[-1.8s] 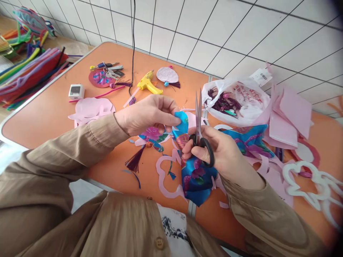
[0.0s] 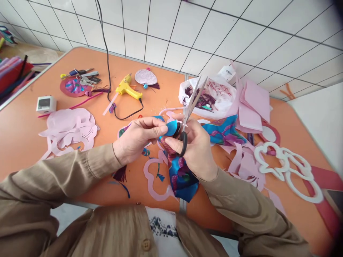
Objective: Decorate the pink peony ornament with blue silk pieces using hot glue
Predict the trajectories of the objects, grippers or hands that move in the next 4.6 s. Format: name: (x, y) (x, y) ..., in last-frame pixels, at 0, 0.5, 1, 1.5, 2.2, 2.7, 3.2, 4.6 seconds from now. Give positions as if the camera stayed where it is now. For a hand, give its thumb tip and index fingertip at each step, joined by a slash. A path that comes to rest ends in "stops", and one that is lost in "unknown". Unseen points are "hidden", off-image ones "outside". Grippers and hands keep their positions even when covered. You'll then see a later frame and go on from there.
black-handled scissors: (184, 123) (184, 125) (188, 121) (173, 138) (171, 138) (169, 137) (169, 137) (178, 135)
small blue silk piece: (171, 128) (167, 134) (165, 129) (156, 115) (156, 116) (155, 116) (155, 115) (152, 114)
left hand: (175, 129)/(165, 132) (178, 132)/(163, 134) (172, 128)/(162, 131) (162, 111)/(152, 122) (155, 114)/(153, 120) (155, 115)/(152, 121) (155, 114)/(152, 118) (156, 111)/(148, 117)
right hand: (162, 137)/(172, 119) (164, 140)/(169, 123) (170, 133)/(173, 123) (171, 145)/(158, 138) (163, 147)/(159, 143) (162, 147)/(160, 144) (163, 147)/(162, 147) (169, 143)/(168, 142)

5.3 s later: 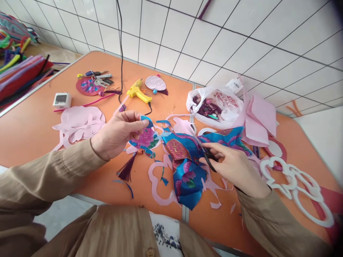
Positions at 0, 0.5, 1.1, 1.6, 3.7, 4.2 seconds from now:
black-handled scissors: (204, 151) (183, 160) (181, 151) (182, 152) hidden (194, 142)
small blue silk piece: (147, 122) (160, 140) (166, 135) (165, 136) (146, 137) (128, 144)
left hand: (153, 123)/(144, 124) (167, 141)/(158, 141) (167, 135)/(161, 137) (166, 135)/(160, 136) (146, 138)/(144, 135) (130, 145)/(125, 143)
right hand: (198, 158)/(200, 148) (191, 179)/(170, 162) (183, 161)/(170, 158) (180, 162)/(171, 158) unknown

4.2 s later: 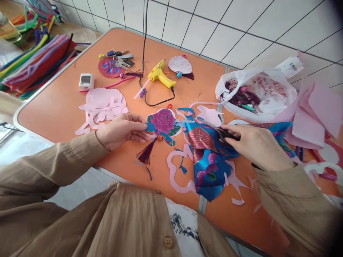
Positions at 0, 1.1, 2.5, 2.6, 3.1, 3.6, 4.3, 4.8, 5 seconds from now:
small blue silk piece: (150, 127) (152, 130) (152, 131) (153, 132) (154, 136) (154, 137) (155, 135) stops
left hand: (152, 128)/(146, 127) (151, 131)/(148, 131) (152, 132)/(151, 134) (153, 133)/(152, 134) (151, 133)/(152, 137) (141, 136)/(153, 140) (149, 136)/(152, 135) (153, 139)/(154, 138) (153, 140)/(156, 139)
right hand: (227, 135)/(219, 127) (221, 135)/(221, 136) (165, 132)/(164, 136) stops

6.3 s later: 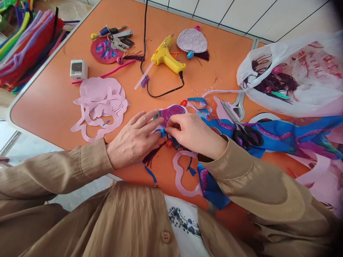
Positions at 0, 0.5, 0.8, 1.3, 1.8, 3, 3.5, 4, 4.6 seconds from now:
small blue silk piece: (161, 132) (160, 132) (158, 133) (160, 131) (159, 132) hidden (158, 136) (155, 137) (153, 135)
left hand: (160, 142)/(159, 137) (158, 141)/(160, 138) (142, 125)/(156, 129) (153, 134)/(157, 137) (153, 132)/(157, 133) (162, 138)/(162, 137) (161, 130)/(166, 137) unknown

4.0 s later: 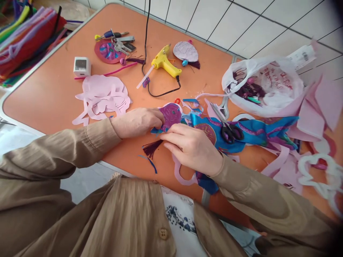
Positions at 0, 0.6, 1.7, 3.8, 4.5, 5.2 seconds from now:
yellow hot glue gun: (163, 61) (163, 61) (163, 61) (163, 61) (159, 57) (191, 28)
right hand: (164, 138)/(160, 141) (158, 129)/(158, 133) (161, 132)/(160, 133) (178, 105)/(175, 104) (163, 67)/(163, 60) (184, 49)/(181, 32)

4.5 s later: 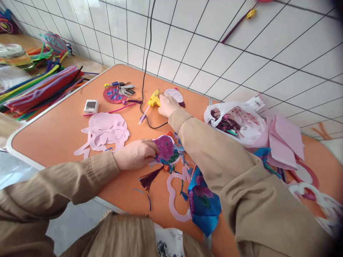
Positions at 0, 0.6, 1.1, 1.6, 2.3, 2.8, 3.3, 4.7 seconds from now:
yellow hot glue gun: (155, 100) (176, 88) (188, 85) (184, 97) (182, 99) (180, 100) (180, 100) (179, 102)
left hand: (159, 159)/(155, 165) (155, 164)/(162, 162) (153, 148)/(157, 151) (167, 129)/(172, 141) (165, 134)/(166, 144) stops
right hand: (158, 107)/(158, 102) (173, 99)/(170, 89) (179, 99)/(183, 84) (174, 110)/(179, 95) (173, 113)/(176, 97) (172, 114)/(176, 97) (173, 114)/(175, 98) (171, 115)/(174, 100)

